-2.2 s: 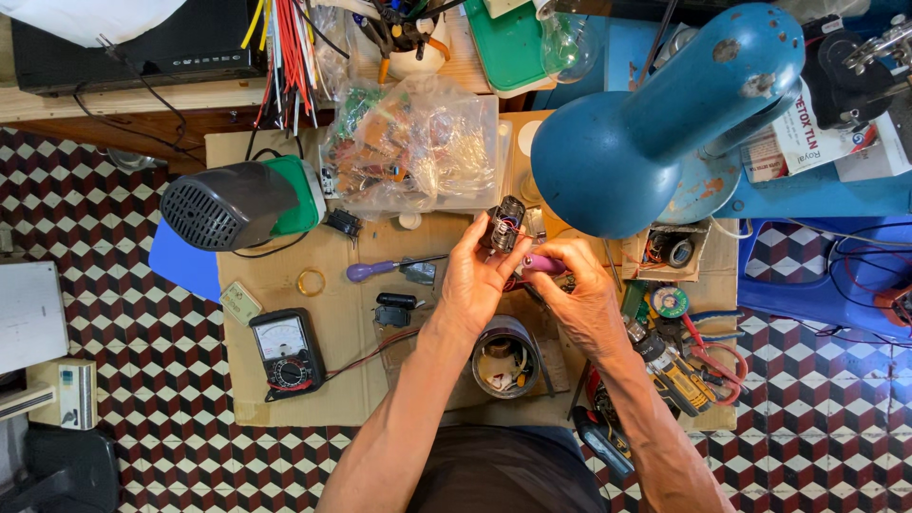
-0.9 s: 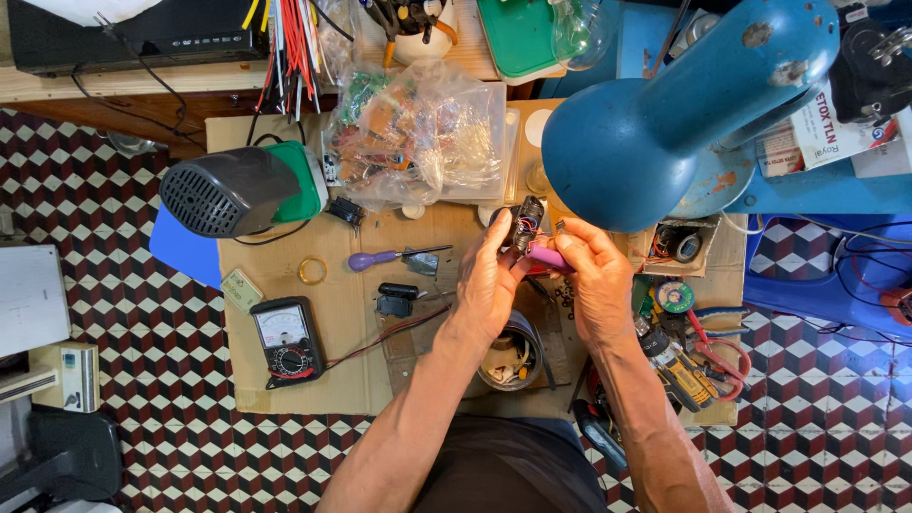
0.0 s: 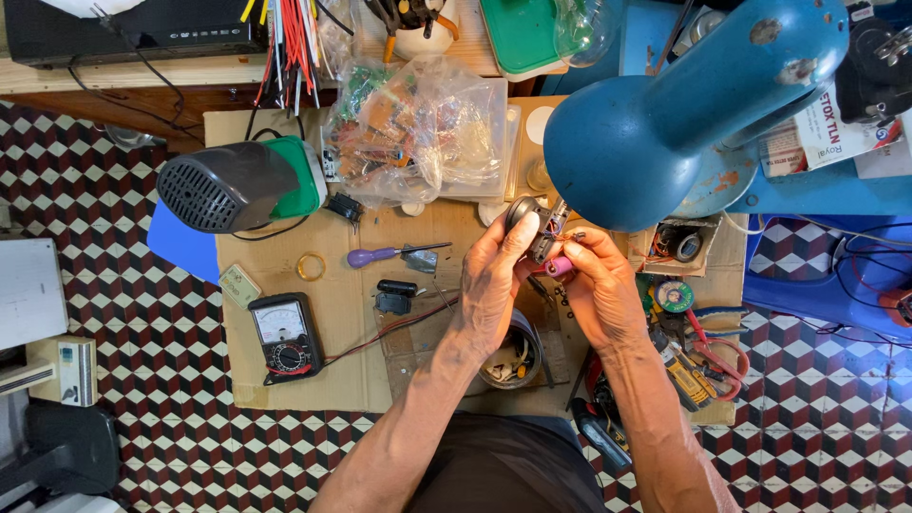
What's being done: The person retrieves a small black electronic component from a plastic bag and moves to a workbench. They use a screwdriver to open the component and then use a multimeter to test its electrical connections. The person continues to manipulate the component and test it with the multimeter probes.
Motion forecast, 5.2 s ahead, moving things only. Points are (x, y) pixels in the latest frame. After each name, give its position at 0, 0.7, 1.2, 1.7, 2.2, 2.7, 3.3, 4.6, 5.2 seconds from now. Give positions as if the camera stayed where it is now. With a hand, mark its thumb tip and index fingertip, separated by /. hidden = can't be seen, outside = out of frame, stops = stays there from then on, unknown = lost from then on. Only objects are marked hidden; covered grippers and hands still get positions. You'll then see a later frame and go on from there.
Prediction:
small black headlamp component: (537, 228) (502, 232) (503, 236) (501, 236) (417, 341) (411, 343) stops
purple cylindrical battery: (560, 265) (547, 262) (544, 260) (546, 265) (434, 370) (443, 367) stops
left hand: (526, 222)/(542, 211) (476, 226)/(491, 222) (478, 228)/(492, 228) (477, 229)/(491, 227) (398, 338)/(414, 337) (407, 346)/(410, 337) (411, 349)/(393, 330) (492, 374)/(469, 322) (452, 344)/(448, 357)
right hand: (574, 246)/(572, 237) (575, 253)/(560, 236) (573, 256)/(564, 237) (564, 266)/(561, 235) (442, 365)/(438, 347) (450, 369)/(454, 350) (492, 418)/(498, 392) (517, 354)/(465, 351) (516, 382)/(503, 381)

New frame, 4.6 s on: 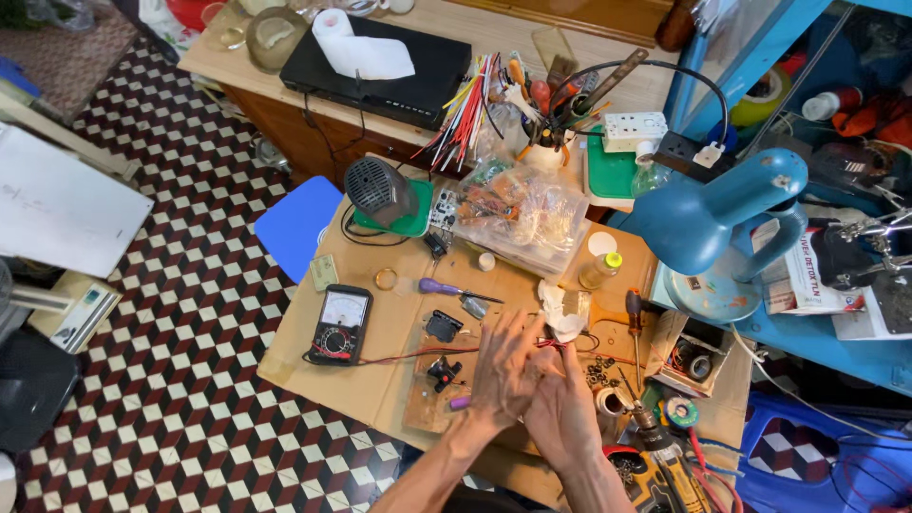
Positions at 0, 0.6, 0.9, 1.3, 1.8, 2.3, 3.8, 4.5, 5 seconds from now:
yellow and black cordless drill: (670, 479) (670, 479) (670, 479) (657, 471) outside (783, 398) (740, 370) stops
left hand: (546, 355)/(536, 318) (505, 346)/(492, 362) (504, 339)/(501, 384) (541, 370)/(549, 404) (614, 424)/(618, 456) (561, 446)/(569, 474) (630, 482)/(621, 476) (586, 441)/(580, 427) (585, 425)/(579, 423)
right hand: (567, 350)/(523, 343) (542, 403)/(528, 405) (650, 494)/(654, 504) (618, 480)/(630, 486) outside (744, 393)/(746, 391) outside outside (631, 418)/(643, 390)

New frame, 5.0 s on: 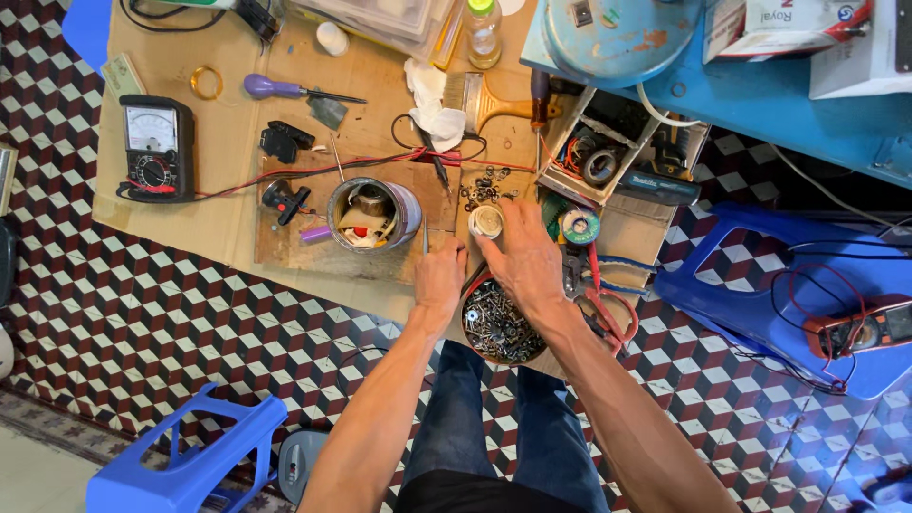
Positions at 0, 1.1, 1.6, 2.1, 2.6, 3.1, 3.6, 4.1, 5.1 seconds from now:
orange digital multimeter: (862, 329) (862, 329) (862, 329) (883, 330) outside outside outside outside (37, 224)
left hand: (466, 249)/(461, 247) (479, 222)/(477, 213) (479, 221)/(468, 207) (704, 331)/(685, 301) outside/(888, 445) outside outside outside (87, 195)/(168, 197)
right hand: (481, 237)/(501, 200) (524, 266)/(544, 237) (838, 361)/(854, 368) (845, 315)/(878, 352) (820, 492)/(904, 482) outside outside (319, 473)/(337, 467) (79, 252)/(101, 241)

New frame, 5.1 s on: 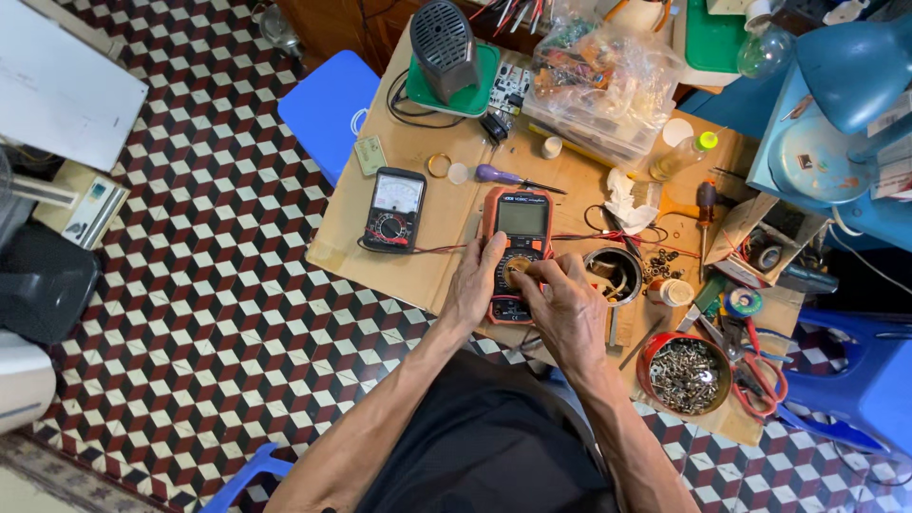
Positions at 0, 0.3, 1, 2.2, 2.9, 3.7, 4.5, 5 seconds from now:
orange digital multimeter: (517, 254) (519, 225) (513, 185) (496, 177) (457, 189) (454, 181) stops
red test probe: hidden hidden hidden hidden hidden (549, 338) (625, 344) (498, 277)
black test probe: hidden hidden hidden hidden hidden (548, 306) (666, 415) (559, 368)
left hand: (495, 238)/(500, 246) (501, 218)/(505, 221) (500, 191)/(506, 198) (494, 212)/(495, 194) (448, 187)/(445, 187) (545, 348)/(541, 360) (438, 335)/(427, 335) (530, 281)/(544, 293)
right hand: (515, 277)/(530, 270) (521, 244)/(534, 255) (523, 208)/(536, 216) (518, 194)/(526, 214) (510, 310)/(501, 307) (582, 349)/(543, 359) (652, 387)/(634, 367) (544, 350)/(523, 343)

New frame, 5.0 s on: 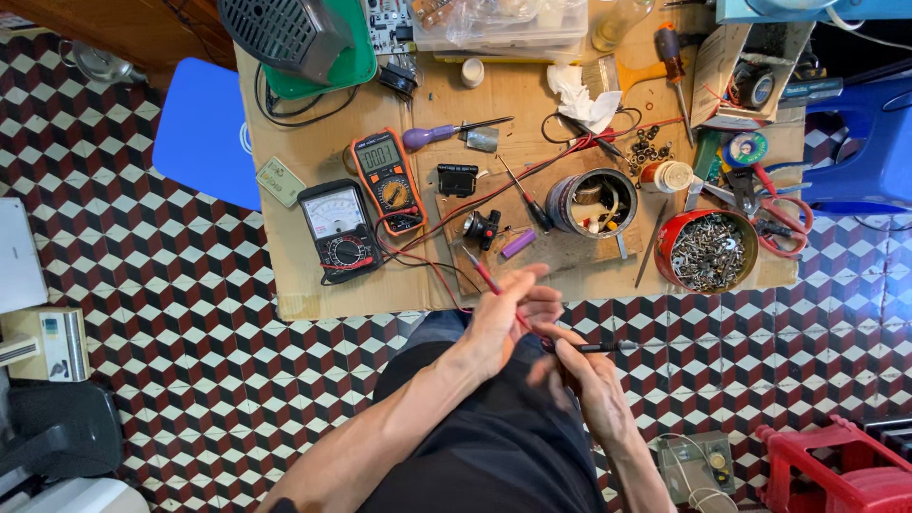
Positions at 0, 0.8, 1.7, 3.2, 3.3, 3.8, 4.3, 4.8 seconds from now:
small black headlamp component: (482, 228) (482, 228) (482, 228) (482, 228) (482, 228) (482, 225) (499, 222) (484, 239)
red test probe: (487, 278) (512, 208) (538, 229) (654, 296) (650, 300) (643, 254) (725, 202) (648, 163)
black test probe: (594, 348) (600, 304) (590, 317) (633, 270) (623, 277) (607, 252) (707, 201) (639, 162)
left hand: (524, 271)/(544, 268) (523, 233)/(537, 217) (563, 279)/(575, 254) (530, 294)/(527, 275) (518, 250)/(509, 233) (513, 236)/(508, 230) (509, 228)/(480, 197) (501, 233)/(466, 216)
right hand: (571, 340)/(544, 332) (594, 291)/(583, 280) (592, 326)/(594, 275) (615, 282)/(607, 284) (619, 293)/(610, 289) (614, 270)/(616, 291) (701, 208)/(690, 209) (642, 172)/(633, 185)

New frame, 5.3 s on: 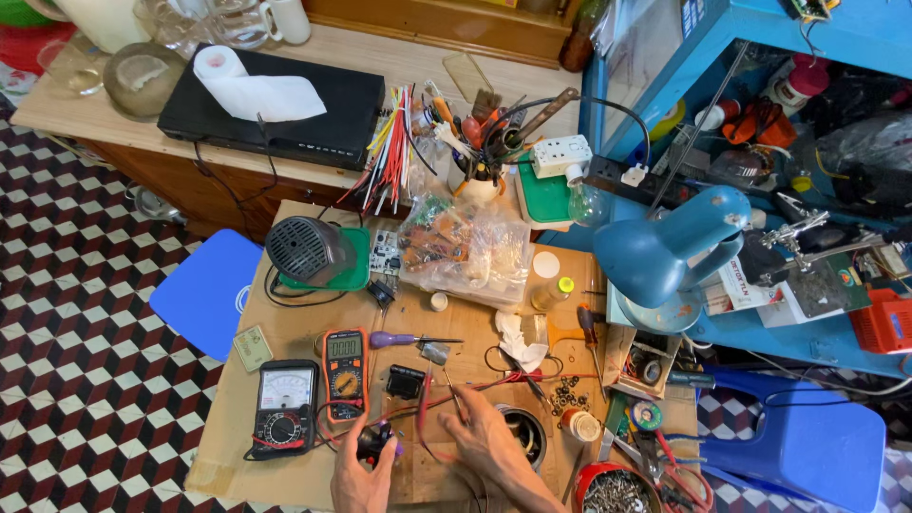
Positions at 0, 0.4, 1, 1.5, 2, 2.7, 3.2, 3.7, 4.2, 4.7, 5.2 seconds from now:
small black headlamp component: (373, 443) (398, 429) (348, 420) (345, 397) (344, 404) (343, 407) (353, 413) (388, 433) (442, 482) (542, 507) (531, 441)
purple cylindrical battery: (395, 449) hidden hidden hidden (344, 391) (341, 387) (353, 389) (399, 418) (487, 504) outside (568, 477)
dark gray device with vented top: (309, 251) (309, 251) (308, 248) (270, 280) (282, 325) stops
green plastic lid: (333, 261) (333, 261) (333, 261) (333, 261) (333, 261) (320, 255) (293, 249) (514, 438) (554, 459) (578, 482) (578, 482)
left hand: (392, 441)/(362, 416) (413, 430)/(391, 396) (364, 417)/(335, 388) (360, 396)/(332, 370) (362, 404)/(336, 378) (359, 411)/(338, 382) (370, 414)/(351, 385) (408, 438)/(387, 401) (471, 493)/(454, 441) outside/(550, 472) (546, 460)/(537, 406)
right hand: (449, 417)/(460, 390) (505, 391)/(504, 383) (269, 279)/(287, 207) (238, 299)/(254, 218) (252, 355)/(254, 282) (359, 263)/(371, 270) (353, 269)/(364, 271) (572, 449)/(573, 422) (603, 464)/(585, 439) outside/(485, 498) outside

